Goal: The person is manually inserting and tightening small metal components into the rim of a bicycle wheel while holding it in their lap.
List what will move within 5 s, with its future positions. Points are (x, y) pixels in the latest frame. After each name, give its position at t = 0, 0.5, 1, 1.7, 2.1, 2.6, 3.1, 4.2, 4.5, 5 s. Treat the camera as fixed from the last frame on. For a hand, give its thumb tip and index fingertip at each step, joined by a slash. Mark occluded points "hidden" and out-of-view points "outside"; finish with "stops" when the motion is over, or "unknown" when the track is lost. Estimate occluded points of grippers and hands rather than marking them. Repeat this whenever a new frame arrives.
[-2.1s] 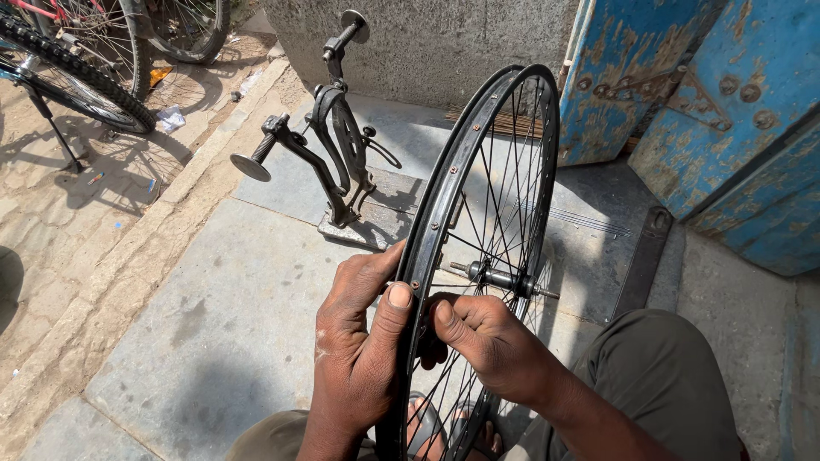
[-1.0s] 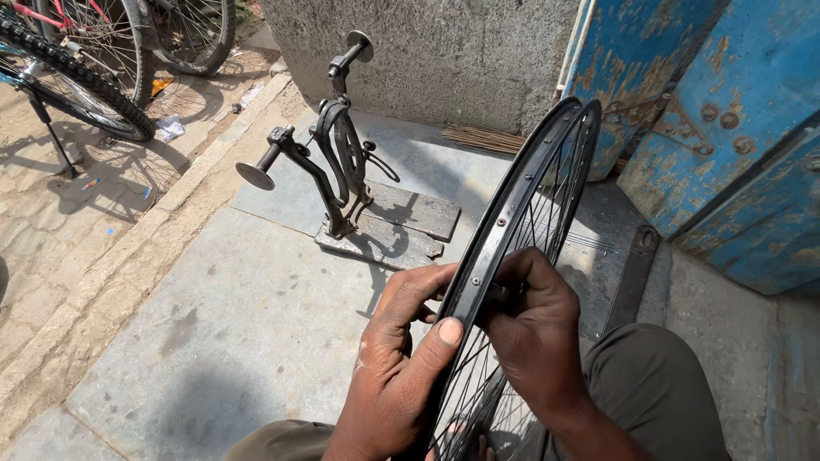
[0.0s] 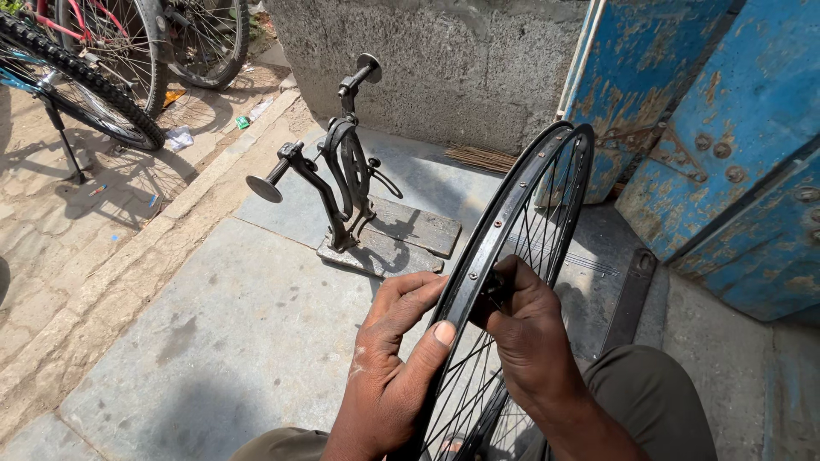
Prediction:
black spoked bicycle wheel: (505, 305) (492, 306) (493, 299) (501, 296) (501, 298) (507, 306) (500, 309) (507, 302) (499, 303) (502, 287)
round metal spoke wrench: (493, 287) (471, 277) (457, 317) (452, 324) (449, 324) (448, 325) (457, 317) (434, 371) (438, 376) (461, 305)
left hand: (447, 326)/(453, 286) (428, 308)/(437, 278) (423, 306)/(427, 270) (432, 313)/(435, 279) (429, 313)/(430, 278) (424, 313)/(426, 280) (428, 315)/(429, 280) (428, 311)/(429, 276) (425, 313)/(426, 281) (425, 319)/(429, 289)
right hand: (481, 311)/(479, 279) (487, 265)/(468, 270) (458, 342)/(471, 314) (470, 317)/(445, 311) (462, 303)/(419, 326) (433, 343)/(425, 320) (440, 341)/(461, 297) (445, 370)/(429, 372) (419, 370)/(440, 354) (468, 314)/(446, 300)

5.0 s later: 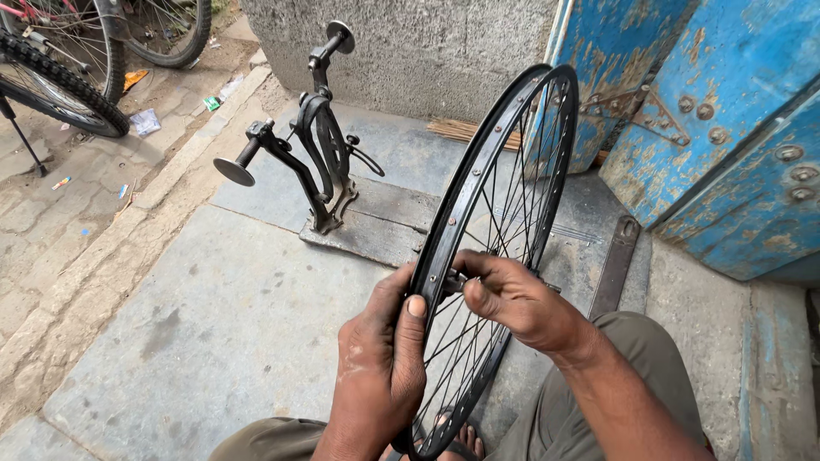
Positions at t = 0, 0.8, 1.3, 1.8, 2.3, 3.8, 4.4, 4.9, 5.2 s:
black spoked bicycle wheel: (495, 261) (493, 256) (489, 259) (491, 261) (488, 262) (488, 258) (492, 256) (482, 265) (473, 269)
round metal spoke wrench: (454, 282) (452, 279) (448, 274) (443, 266) (453, 273) (440, 297) (436, 306) (438, 315) (433, 319)
left hand: (417, 297)/(419, 267) (414, 290)/(419, 261) (410, 288)/(413, 258) (411, 286)/(414, 259) (416, 285)/(419, 254) (411, 282)/(419, 255) (413, 275)/(411, 264) (418, 282)/(415, 267) (408, 276)/(404, 265)
right hand: (461, 290)/(438, 278) (470, 275)/(459, 273) (461, 265)/(444, 260) (442, 286)/(432, 276) (459, 280)/(469, 255) (451, 295)/(420, 300) (416, 327)/(453, 301) (425, 326)/(439, 300) (433, 340)/(438, 321)

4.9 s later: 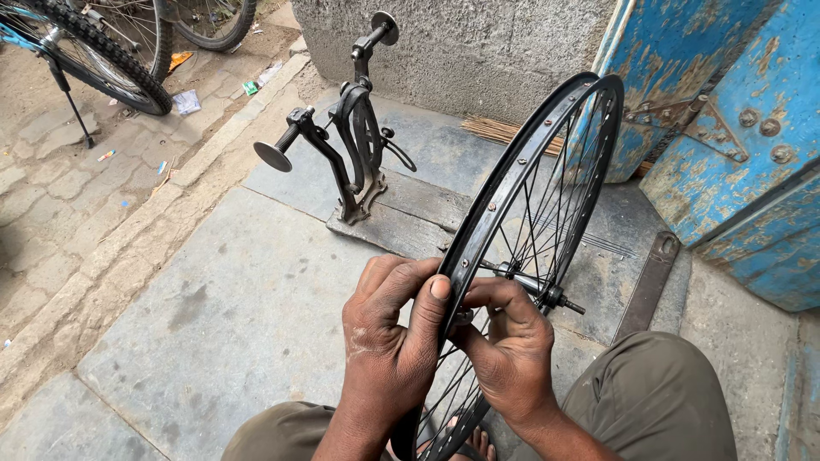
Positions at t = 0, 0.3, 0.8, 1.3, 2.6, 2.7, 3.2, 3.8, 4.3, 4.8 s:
black spoked bicycle wheel: (515, 269) (505, 272) (502, 277) (505, 275) (522, 273) (515, 275) (508, 265) (516, 280) (508, 289) (510, 285)
round metal spoke wrench: (461, 315) (455, 319) (468, 342) (463, 335) (513, 288) (504, 278) (476, 286) (484, 283) (476, 285) (459, 304)
left hand: (446, 280)/(444, 264) (436, 273)/(432, 260) (440, 279)/(437, 263) (436, 273)/(432, 260) (476, 320)/(473, 262) (468, 308)/(469, 262) (427, 294)/(436, 261) (437, 292)/(445, 261) (440, 291)/(447, 258) (439, 283)/(444, 251)
right hand: (446, 326)/(463, 300) (454, 340)/(459, 321) (479, 348)/(471, 330) (472, 329)/(459, 315) (528, 277)/(504, 272) (531, 259)/(503, 264) (492, 289)/(491, 287) (462, 298)/(507, 295) (490, 294)/(500, 270) (471, 307)/(475, 293)

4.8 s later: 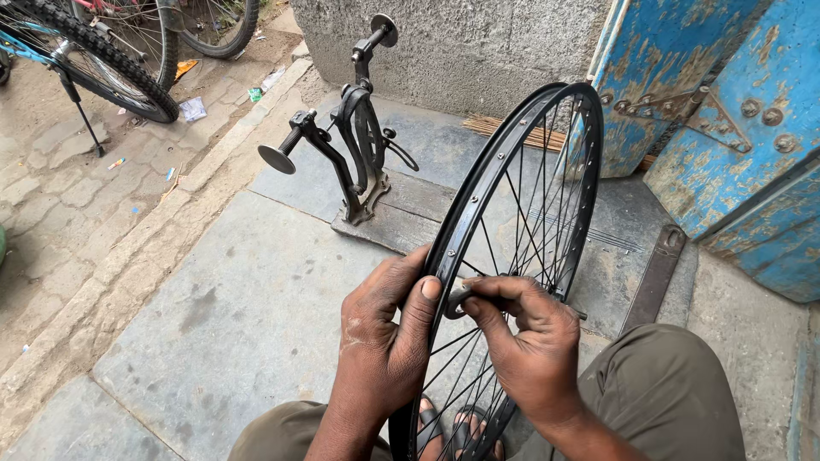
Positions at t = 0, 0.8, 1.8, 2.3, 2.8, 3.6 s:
black spoked bicycle wheel: (505, 279) (509, 278) (513, 279) (509, 273) (512, 273) (529, 253)
right hand: (469, 302)/(473, 288) (470, 290)/(429, 288) (417, 313)/(417, 301) (457, 304)/(429, 299) (437, 317)/(431, 301) (462, 317)/(461, 297)

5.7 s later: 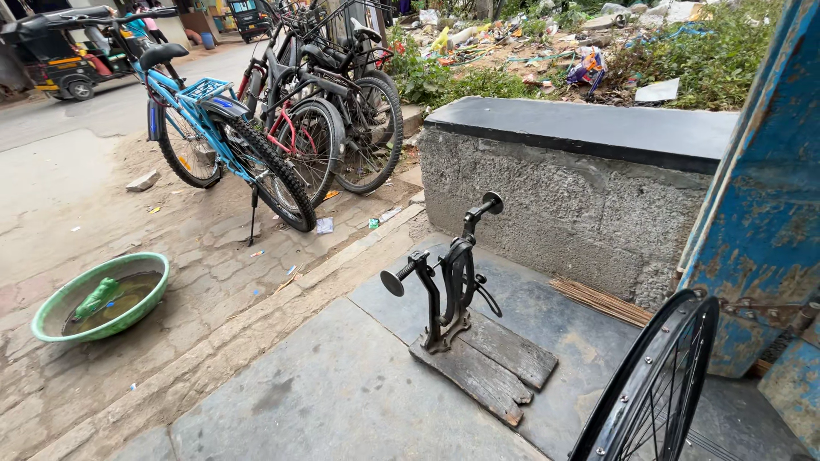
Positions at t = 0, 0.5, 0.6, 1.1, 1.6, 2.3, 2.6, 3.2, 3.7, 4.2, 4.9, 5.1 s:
black spoked bicycle wheel: (647, 403) (642, 448) (643, 445) (599, 425) (601, 436) (598, 436) (594, 438) (593, 438) (583, 441) (597, 427) stops
round metal spoke wrench: hidden (575, 457) (569, 455) (547, 434) (552, 436) outside outside outside (552, 446) (583, 411) (551, 435) (539, 439)
left hand: (539, 445)/(539, 419) (551, 427)/(555, 409) (546, 425)/(552, 408) (507, 399)/(527, 397) (515, 411)/(526, 396) (514, 414)/(523, 396) (505, 411)/(520, 394) (513, 412)/(523, 395) (519, 417)/(530, 400) (543, 447)/(545, 411) (518, 425)/(524, 395) (517, 424)/(525, 397)

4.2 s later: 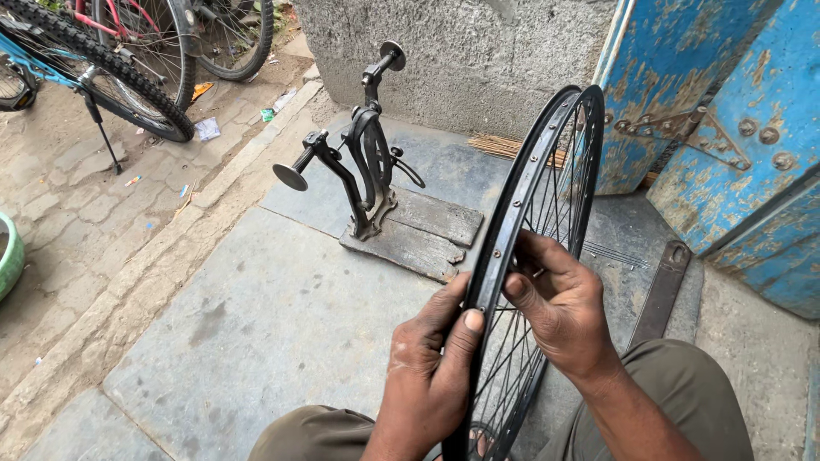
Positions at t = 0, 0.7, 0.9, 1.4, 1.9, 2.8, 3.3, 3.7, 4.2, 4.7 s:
round metal spoke wrench: (515, 266) (485, 297) (474, 304) (479, 311) (485, 310) (481, 313) (500, 338) (470, 345) hidden hidden
left hand: (477, 314)/(476, 276) (450, 298)/(454, 266) (448, 298)/(455, 267) (456, 301)/(457, 266) (461, 301)/(462, 264) (459, 299)/(460, 267) (452, 298)/(458, 266) (447, 304)/(455, 269) (486, 311)/(479, 267) (446, 306)/(453, 290)
right hand: (508, 284)/(502, 237) (474, 327)/(482, 278) (480, 315)/(464, 281) (465, 306)/(488, 304) (496, 312)/(470, 301) (496, 316)/(488, 315) (498, 357)/(509, 323) (469, 363)/(458, 323) (498, 333)/(472, 316) (513, 254)/(489, 245)

